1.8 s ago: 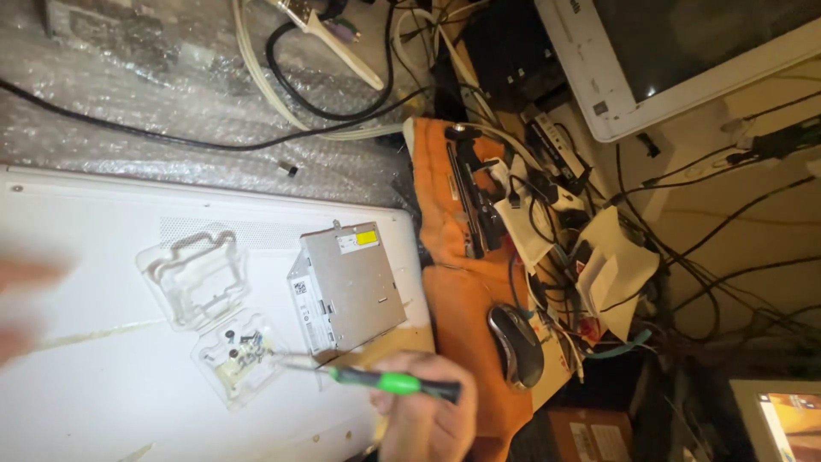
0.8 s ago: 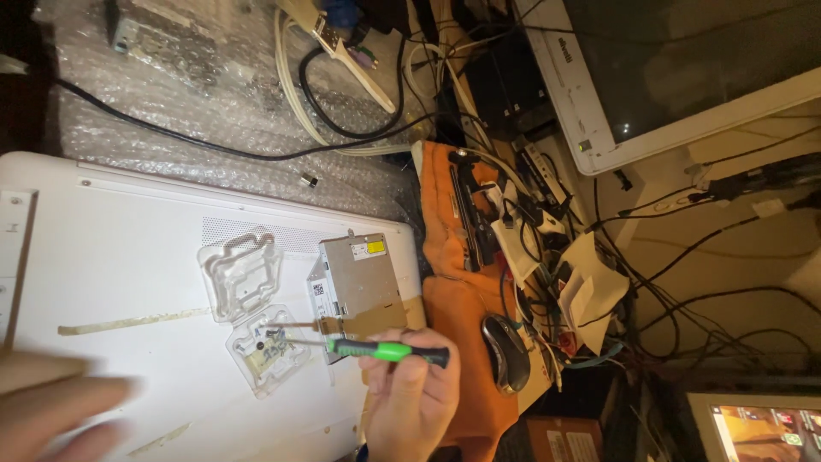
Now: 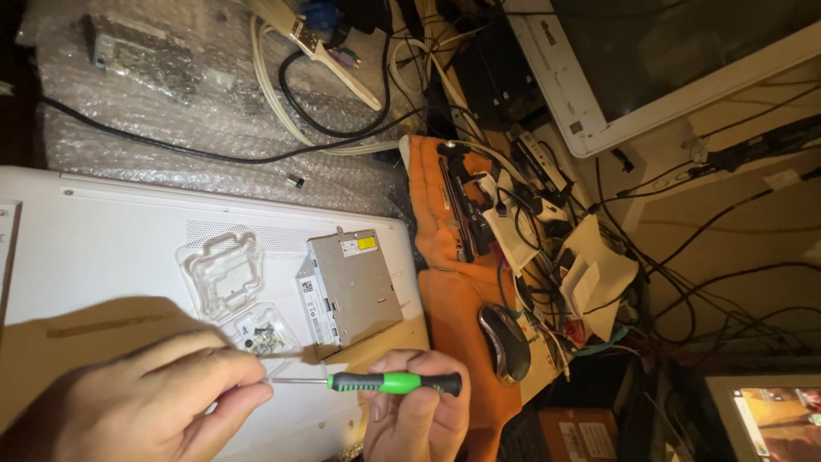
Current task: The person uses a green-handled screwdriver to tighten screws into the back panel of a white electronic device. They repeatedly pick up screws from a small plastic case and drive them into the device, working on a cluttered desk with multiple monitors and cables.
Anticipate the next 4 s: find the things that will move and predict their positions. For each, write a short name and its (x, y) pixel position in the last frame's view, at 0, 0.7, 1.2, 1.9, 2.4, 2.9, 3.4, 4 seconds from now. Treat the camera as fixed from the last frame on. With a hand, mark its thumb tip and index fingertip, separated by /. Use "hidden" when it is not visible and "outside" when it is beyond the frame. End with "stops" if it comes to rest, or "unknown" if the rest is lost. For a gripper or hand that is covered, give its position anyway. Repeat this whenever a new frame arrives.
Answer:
green and black screwdriver: (368, 382) (369, 412) (366, 416) (344, 422) (286, 337) (51, 264) (66, 269) (56, 268)
black wide-head screw: (254, 376) (248, 417) (253, 423) hidden hidden outside outside outside
left hand: (255, 384)/(248, 381) (252, 417)/(258, 410) (250, 434)/(263, 412) (233, 457)/outside outside (73, 302)/(68, 347) (84, 330)/(25, 357) (87, 329)/(24, 354)
right hand: (430, 393)/(412, 370) (447, 426)/(424, 393) (438, 423)/(419, 396) (438, 417)/(388, 395) (322, 359)/(327, 325) (62, 276)/(84, 236) (80, 282)/(96, 245) (73, 281)/(85, 244)

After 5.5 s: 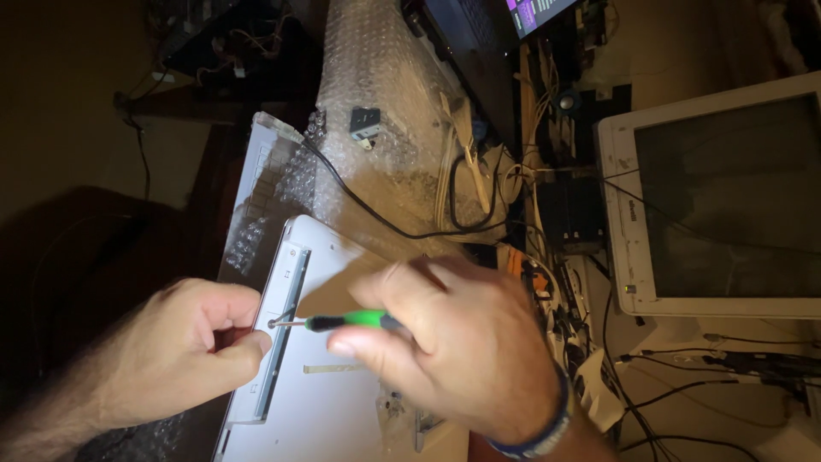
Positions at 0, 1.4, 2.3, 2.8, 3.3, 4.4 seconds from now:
green and black screwdriver: (349, 321) (336, 328) (497, 455) (455, 443) (449, 435) outside
black wide-head screw: (272, 323) (271, 320) hidden hidden hidden (252, 318)
black wide-head screw: (373, 403) (373, 403) (373, 403) (373, 403) (380, 402) (355, 419)
right hand: (331, 340)/(362, 295) (332, 349)/(369, 323) outside (465, 452)/(472, 448) (457, 444)/(463, 440) outside

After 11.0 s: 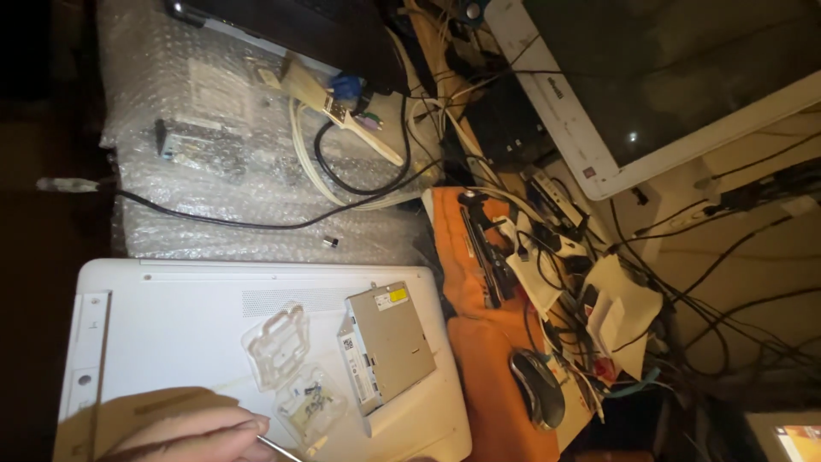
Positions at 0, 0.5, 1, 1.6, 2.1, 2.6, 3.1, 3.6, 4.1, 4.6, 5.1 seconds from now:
green and black screwdriver: hidden hidden (358, 451) (129, 300) (122, 298) (108, 291) (73, 276) (81, 272) (81, 277) (63, 280) (167, 253)
black wide-head screw: hidden hidden (252, 415) (27, 323) (28, 319) (20, 316) (4, 320) (6, 322) (6, 323) (6, 322) hidden
left hand: outside/(259, 436) outside/(266, 442) outside (102, 350)/(111, 317) (101, 346)/(117, 316) (101, 343)/(121, 311) (98, 347)/(115, 315) (98, 345)/(116, 316) (93, 345)/(113, 317) (86, 334)/(102, 316) (99, 316)/(105, 326)

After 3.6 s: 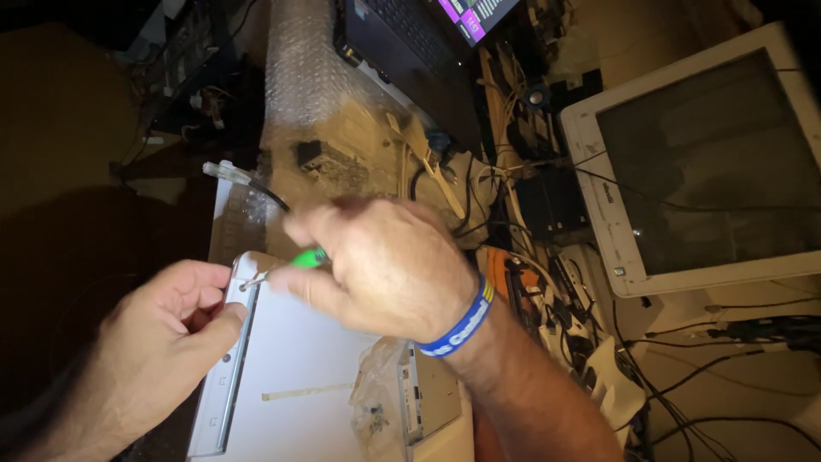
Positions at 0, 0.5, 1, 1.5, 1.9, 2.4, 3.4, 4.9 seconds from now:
green and black screwdriver: (300, 262) (297, 265) (290, 265) (355, 261) (353, 261) (355, 249) (352, 250) (347, 251)
left hand: (234, 315)/(248, 292) (233, 314)/(249, 293) (229, 302)/(239, 290) (235, 289)/(233, 298) (237, 288)/(236, 295) (238, 288)/(237, 291) (235, 287)/(236, 288) (238, 283)/(235, 282)
right hand: (271, 275)/(290, 224) (262, 278)/(314, 248) (250, 284)/(302, 257) (358, 267)/(365, 251) (357, 268)/(366, 254) (329, 252)/(387, 258) (321, 254)/(370, 256) (325, 267)/(357, 239)

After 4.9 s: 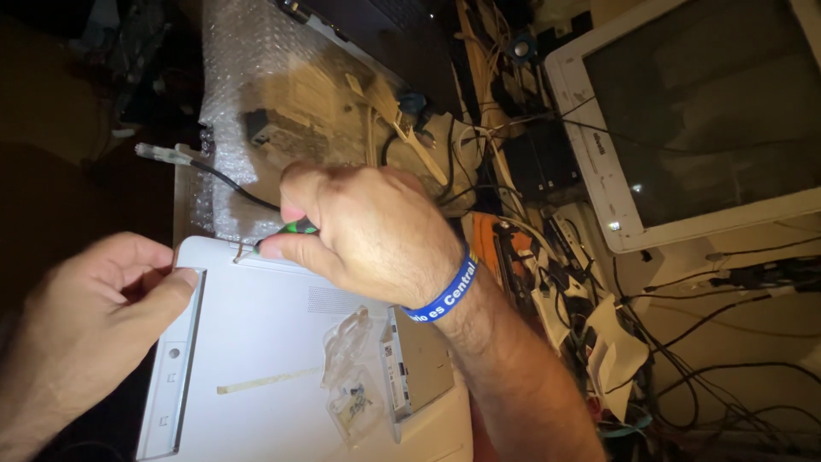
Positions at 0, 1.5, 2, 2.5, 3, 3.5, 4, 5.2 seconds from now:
green and black screwdriver: (290, 231) (474, 350) (440, 441) (442, 442) outside outside (505, 417) (399, 271)
small thin screw: hidden hidden (380, 412) (384, 417) (378, 438) hidden hidden (345, 279)
right hand: (263, 250)/(301, 216) (489, 364)/(491, 353) (453, 456)/(458, 442) outside/(467, 442) outside/(476, 460) outside (537, 427)/(518, 410) (406, 275)/(410, 261)

